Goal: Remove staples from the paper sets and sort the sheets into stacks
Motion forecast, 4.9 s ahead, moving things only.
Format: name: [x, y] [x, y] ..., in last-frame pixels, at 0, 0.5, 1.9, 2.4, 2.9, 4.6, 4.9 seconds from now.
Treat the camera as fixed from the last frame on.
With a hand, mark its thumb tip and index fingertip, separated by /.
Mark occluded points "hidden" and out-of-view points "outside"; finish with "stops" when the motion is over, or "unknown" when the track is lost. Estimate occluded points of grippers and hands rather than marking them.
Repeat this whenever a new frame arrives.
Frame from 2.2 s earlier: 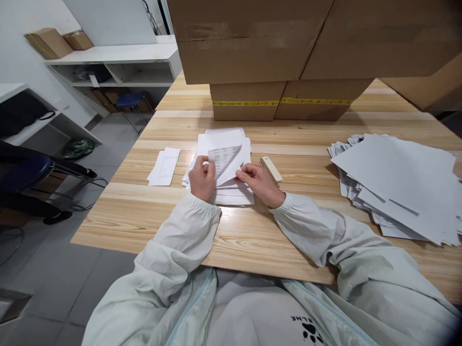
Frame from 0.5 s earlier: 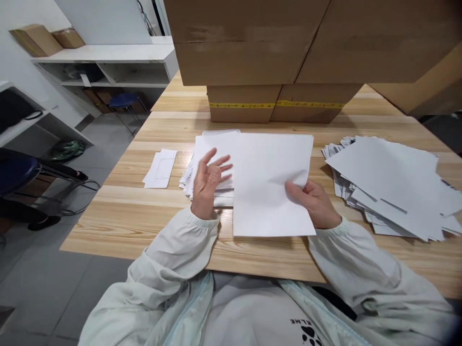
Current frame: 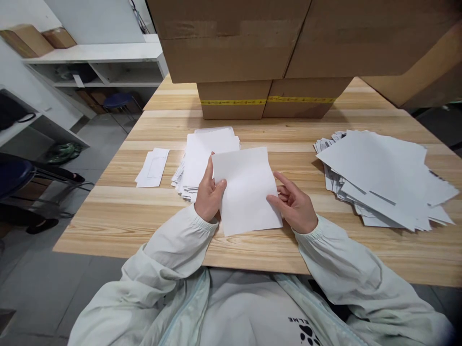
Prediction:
white paper set: [247, 190] [253, 208] [255, 204] [259, 204] [268, 208] [286, 189] [295, 236]
left hand: [229, 177]/[210, 153] [241, 188]/[226, 160] [240, 187]/[226, 160] unknown
right hand: [268, 196]/[273, 172] [280, 187]/[292, 161] [284, 185]/[286, 171] [286, 186]/[284, 182] [298, 176]/[293, 190] [301, 201]/[293, 209] [310, 224]/[302, 219]

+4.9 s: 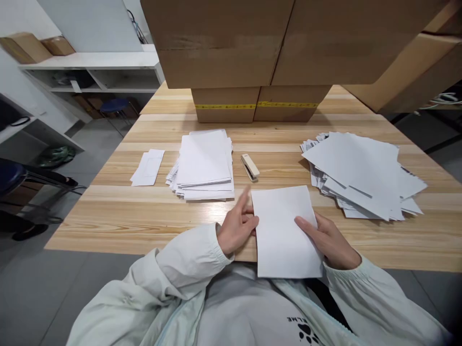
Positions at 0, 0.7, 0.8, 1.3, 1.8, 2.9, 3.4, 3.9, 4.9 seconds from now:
white paper set: [286, 231] [289, 211] [291, 212] [290, 227] [278, 229] hidden [352, 170] stops
left hand: [266, 217]/[252, 190] [271, 209]/[277, 197] [271, 209]/[277, 196] [273, 206]/[273, 196] [260, 229]/[270, 223] [210, 181]/[212, 177] [220, 178]/[219, 168] [220, 178]/[218, 167] [218, 175]/[215, 165]

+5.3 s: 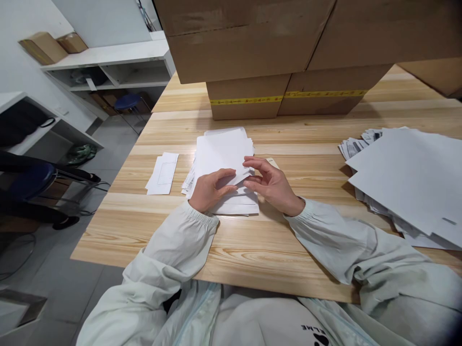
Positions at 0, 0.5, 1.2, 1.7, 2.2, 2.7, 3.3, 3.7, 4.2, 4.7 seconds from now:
left hand: [240, 188]/[236, 174] [238, 185]/[236, 174] [224, 176]/[228, 175] [234, 184]/[230, 170] [234, 185]/[231, 171] [233, 183]/[230, 171] [232, 180]/[231, 173] [232, 182]/[231, 173] [233, 180]/[233, 177] [234, 175]/[238, 177]
right hand: [244, 184]/[243, 167] [243, 180]/[241, 168] [243, 174]/[241, 178] [229, 176]/[240, 182] [228, 177]/[240, 183] [231, 177]/[241, 183] [237, 174]/[242, 182] [242, 160]/[240, 181] stops

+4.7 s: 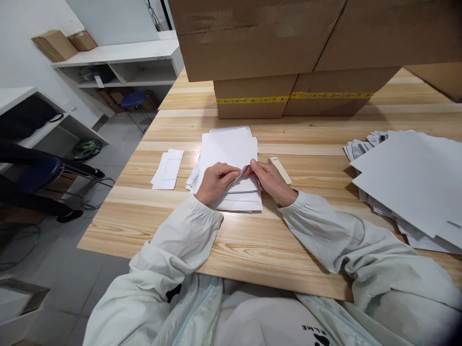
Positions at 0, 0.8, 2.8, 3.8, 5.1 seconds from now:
white paper set: [227, 158] [229, 160] [257, 188] [296, 210] [336, 226]
left hand: [239, 172]/[243, 174] [225, 165]/[220, 169] [234, 171]/[244, 171] [267, 211]/[278, 206] [305, 227]/[318, 215]
right hand: [250, 159]/[246, 177] [247, 166]/[251, 166] unknown

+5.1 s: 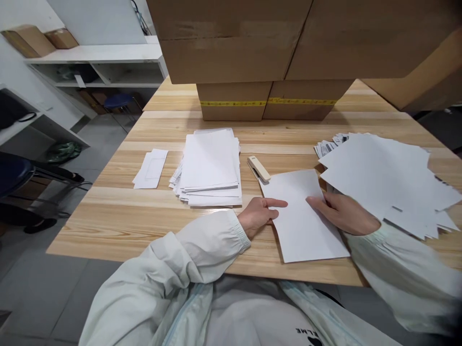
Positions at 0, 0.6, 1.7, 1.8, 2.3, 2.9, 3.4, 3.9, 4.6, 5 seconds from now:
white paper set: [302, 213] [303, 234] [366, 173] [403, 142] [372, 176] stops
left hand: [279, 218]/[290, 206] [283, 216]/[289, 203] [255, 222]/[273, 221] [229, 198]/[242, 196] [225, 186]/[222, 172] [225, 181]/[221, 175] [223, 178]/[221, 173] [219, 174]/[220, 165] [224, 179]/[223, 168] [218, 178]/[228, 169]
right hand: [309, 197]/[324, 206] [237, 154]/[239, 162] [357, 194]/[350, 199] [387, 167]/[384, 165] [392, 163]/[418, 145] [240, 160]/[238, 160] [235, 160]/[232, 159] [230, 156]/[227, 157] [233, 166]/[234, 165] [236, 162]/[236, 162]

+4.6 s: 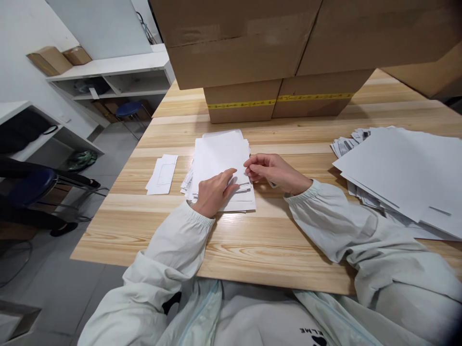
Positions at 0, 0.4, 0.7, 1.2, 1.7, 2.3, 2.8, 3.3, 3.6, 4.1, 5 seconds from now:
white paper set: [219, 159] [219, 158] [221, 161] [220, 159] [220, 161] [292, 180] [256, 195] [257, 199] [257, 201] [271, 206] [270, 203]
left hand: [236, 183]/[234, 172] [230, 182]/[240, 173] [218, 176]/[226, 176] [229, 181]/[231, 180] [222, 177]/[227, 177] [229, 195]/[222, 164] [234, 188]/[235, 169] [238, 190]/[236, 169] [238, 191]/[236, 170] [224, 177]/[242, 171] [242, 187]/[253, 186]
right hand: [245, 169]/[246, 169] [249, 165]/[249, 165] [246, 186]/[240, 179] [242, 174]/[240, 178] [244, 159]/[242, 168] [303, 191]/[301, 183] [278, 201]/[288, 170] [279, 202]/[283, 175] [278, 202]/[279, 182] [282, 215]/[286, 204] [296, 196]/[292, 199]

